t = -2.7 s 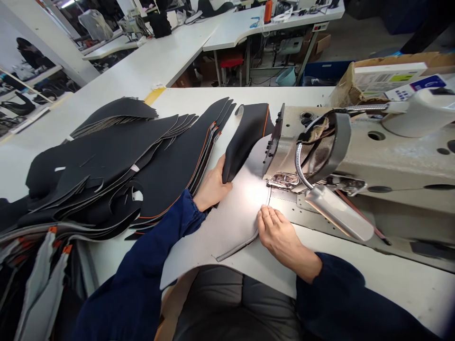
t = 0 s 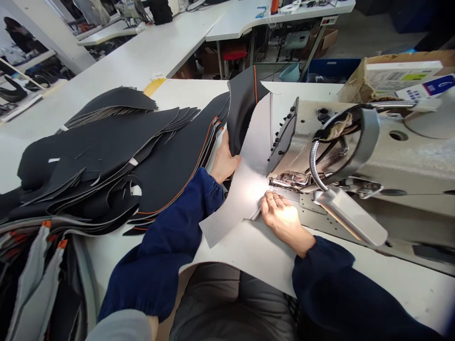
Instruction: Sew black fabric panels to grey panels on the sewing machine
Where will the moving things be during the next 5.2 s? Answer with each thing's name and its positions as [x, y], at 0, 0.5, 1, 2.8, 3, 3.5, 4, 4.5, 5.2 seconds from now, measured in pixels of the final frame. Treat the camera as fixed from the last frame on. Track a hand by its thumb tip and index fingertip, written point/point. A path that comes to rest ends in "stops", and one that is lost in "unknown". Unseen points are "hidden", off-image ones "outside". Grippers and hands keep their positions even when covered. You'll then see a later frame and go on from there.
joined black and grey fabric panel: [249, 159] [247, 159] [242, 162] [208, 214] [252, 290] hidden hidden hidden hidden
black panel with orange piping: [178, 158] [178, 158] [178, 158] [178, 158] [178, 158] [178, 158] [192, 143] [193, 140] [210, 176]
grey-backed curved fabric panel: hidden hidden hidden hidden hidden hidden hidden [88, 136] [103, 112]
left hand: [240, 155]/[231, 125] [237, 159]/[226, 129] [231, 168]/[223, 135] [230, 286]/[226, 257] outside/[246, 330] [221, 247]/[231, 228] [170, 198]/[175, 192] [129, 145]/[130, 146] [115, 128]/[122, 131]
right hand: [268, 205]/[264, 199] [267, 207]/[264, 200] [270, 210]/[261, 200] [260, 305]/[272, 254] outside unknown

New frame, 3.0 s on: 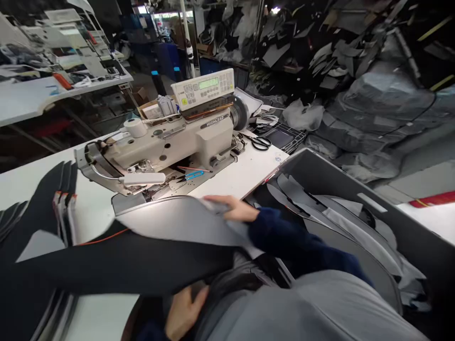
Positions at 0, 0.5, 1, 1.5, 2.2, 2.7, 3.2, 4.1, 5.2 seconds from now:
black panel with orange piping: [39, 208] [39, 208] outside outside [38, 253] [65, 222] [80, 209] [86, 203] hidden
grey-backed curved fabric panel: hidden hidden hidden outside outside [76, 328] [117, 290] [112, 251] [113, 235]
left hand: [200, 288]/[199, 281] [120, 253]/[120, 236] [41, 288]/[50, 277] outside outside [123, 226]/[120, 218] [141, 214]/[132, 203] [150, 205]/[148, 194] unknown

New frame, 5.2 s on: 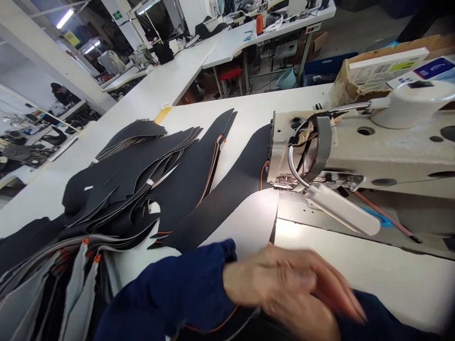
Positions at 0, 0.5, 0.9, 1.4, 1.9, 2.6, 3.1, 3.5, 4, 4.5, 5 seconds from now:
black panel with orange piping: hidden [221, 201] [225, 201] [227, 204] [231, 196] [229, 184] [235, 171] [232, 171] [231, 166] [228, 161] [227, 162]
grey-backed curved fabric panel: [242, 232] [242, 232] [242, 232] [246, 243] [256, 228] [251, 204] [254, 201] [253, 206] [253, 194] [254, 177] [255, 185]

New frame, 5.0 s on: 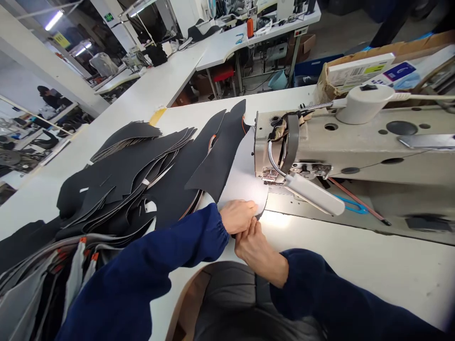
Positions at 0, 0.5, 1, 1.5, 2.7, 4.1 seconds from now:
grey-backed curved fabric panel: [243, 178] [242, 168] [242, 160] [243, 156] [240, 157] [239, 156]
left hand: [251, 219]/[254, 214] [255, 205]/[256, 205] [258, 206]/[257, 203] [259, 199]/[263, 194] [254, 201]/[259, 200] [254, 200]/[258, 197]
right hand: [245, 239]/[242, 225] [251, 227]/[246, 224] [257, 220]/[251, 217] [264, 211]/[259, 206] [238, 225]/[248, 208] [260, 211]/[263, 209]

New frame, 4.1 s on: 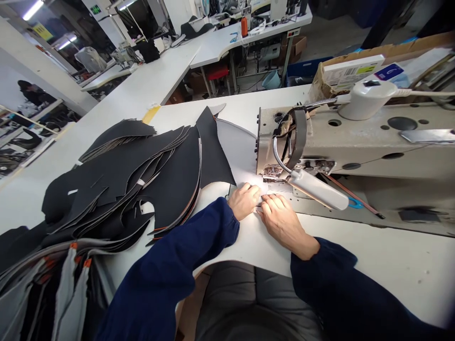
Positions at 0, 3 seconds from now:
black panel with orange piping: [213, 154] [187, 164]
grey-backed curved fabric panel: [238, 154] [214, 176]
left hand: [254, 198]/[258, 195] [206, 208]/[212, 206]
right hand: [260, 209]/[263, 206] [246, 210]/[243, 188]

